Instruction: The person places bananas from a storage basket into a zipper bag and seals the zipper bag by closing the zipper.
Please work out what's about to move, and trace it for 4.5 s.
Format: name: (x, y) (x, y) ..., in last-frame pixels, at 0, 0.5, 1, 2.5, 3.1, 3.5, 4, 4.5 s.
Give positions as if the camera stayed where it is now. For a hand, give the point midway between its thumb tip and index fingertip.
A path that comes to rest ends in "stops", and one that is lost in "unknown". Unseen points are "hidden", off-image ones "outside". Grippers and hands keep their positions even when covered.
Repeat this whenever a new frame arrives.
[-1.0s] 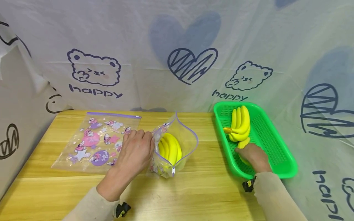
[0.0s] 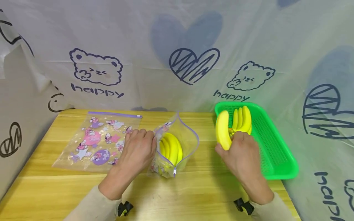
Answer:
single yellow banana: (223, 131) (185, 146) (172, 144) (167, 138) (161, 140) (161, 140) (159, 140) (164, 150)
clear cartoon-print bag with purple zipper: (174, 149) (174, 149) (170, 151) (174, 156) (170, 151) (172, 148) (169, 147) (167, 155)
bunch of yellow bananas: (171, 149) (171, 149) (171, 149) (171, 149) (171, 149) (171, 149) (170, 152) (172, 167)
left hand: (152, 140) (156, 140) (158, 140) (159, 141) (155, 138) (150, 137) (152, 133) (159, 133)
right hand: (222, 143) (191, 157) (175, 147) (167, 145) (175, 136) (191, 137) (191, 140) (178, 144)

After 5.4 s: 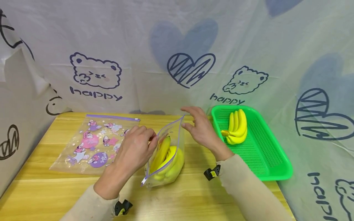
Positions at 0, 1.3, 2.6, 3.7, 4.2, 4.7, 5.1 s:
single yellow banana: (162, 152) (174, 143) (176, 147) (177, 148) (173, 149) hidden hidden
clear cartoon-print bag with purple zipper: (166, 157) (170, 148) (169, 151) (168, 152) (166, 153) (167, 154) (168, 155)
bunch of yellow bananas: (172, 164) (171, 156) (166, 160) (168, 161) (163, 160) (162, 160) (165, 161)
left hand: (155, 137) (140, 146) (132, 133) (129, 134) (130, 134) (134, 133) (135, 132)
right hand: (180, 117) (198, 123) (207, 132) (195, 131) (174, 133) (154, 133) (150, 132)

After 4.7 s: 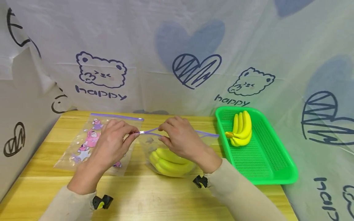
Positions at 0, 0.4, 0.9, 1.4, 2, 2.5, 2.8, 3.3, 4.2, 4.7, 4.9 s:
right hand: (159, 133) (155, 133) (146, 131) (141, 134) (145, 135) (149, 135) (153, 135) (166, 133) (193, 131) (202, 131) (202, 132)

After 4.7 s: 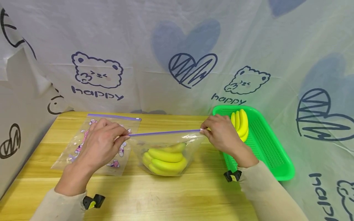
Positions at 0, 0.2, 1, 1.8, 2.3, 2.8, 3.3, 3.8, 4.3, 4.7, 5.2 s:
single yellow banana: (173, 149) (173, 149) (173, 147) (184, 146) hidden hidden hidden hidden hidden hidden hidden
clear cartoon-print bag with purple zipper: (165, 153) (165, 153) (165, 151) (171, 148) (180, 150) (175, 160) (170, 162) (167, 161) (164, 160) (160, 176) (162, 168)
bunch of yellow bananas: (164, 162) (164, 162) (164, 160) (173, 158) (180, 161) (174, 170) (169, 169) (166, 165) (162, 166) (159, 191) (162, 184)
left hand: (130, 135) (130, 134) (128, 131) (133, 131) (143, 138) (168, 148) (162, 145) (150, 143) (133, 141) (134, 141) (135, 131)
right hand: (198, 130) (199, 131) (199, 128) (202, 125) (186, 132) (163, 140) (167, 137) (185, 129) (188, 141) (188, 149) (185, 138)

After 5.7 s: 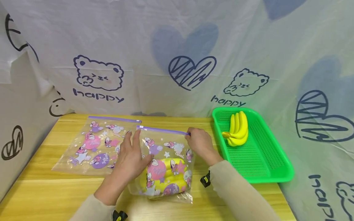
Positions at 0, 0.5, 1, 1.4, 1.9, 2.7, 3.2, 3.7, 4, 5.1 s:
clear cartoon-print bag with purple zipper: (165, 164) (164, 163) (163, 163) (162, 162) (161, 159) (153, 163) (143, 170) (126, 173) (99, 178) (75, 180)
bunch of yellow bananas: (165, 177) (170, 173) (166, 168) (165, 170) (167, 167) (157, 172) (147, 181) (127, 186) (100, 193) (77, 195)
left hand: (147, 141) (164, 168) (158, 159) (172, 159) (168, 154) (158, 159) (146, 166) (125, 171) (100, 177) (84, 170)
right hand: (184, 134) (183, 131) (184, 131) (183, 133) (181, 133) (214, 150) (215, 157) stops

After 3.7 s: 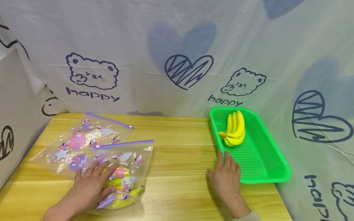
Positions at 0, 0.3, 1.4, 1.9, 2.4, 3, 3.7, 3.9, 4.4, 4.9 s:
clear cartoon-print bag with purple zipper: (121, 174) (92, 180) (68, 182) (47, 184) (42, 183) (39, 188) stops
clear cartoon-print bag with purple zipper: (84, 145) (84, 145) (84, 145) (84, 145) (84, 145) (84, 145) (75, 145) (85, 146) (103, 149) (108, 147)
bunch of yellow bananas: (122, 188) (93, 195) (70, 198) (45, 199) (34, 199) (28, 201) stops
left hand: (120, 173) (95, 179) (78, 171) (70, 168) (80, 163) (118, 152) (127, 152) (133, 153) (146, 156) (126, 152)
right hand: (212, 158) (211, 158) (211, 158) (212, 158) (212, 158) (213, 158) (212, 157) (211, 156) (204, 154) (178, 147)

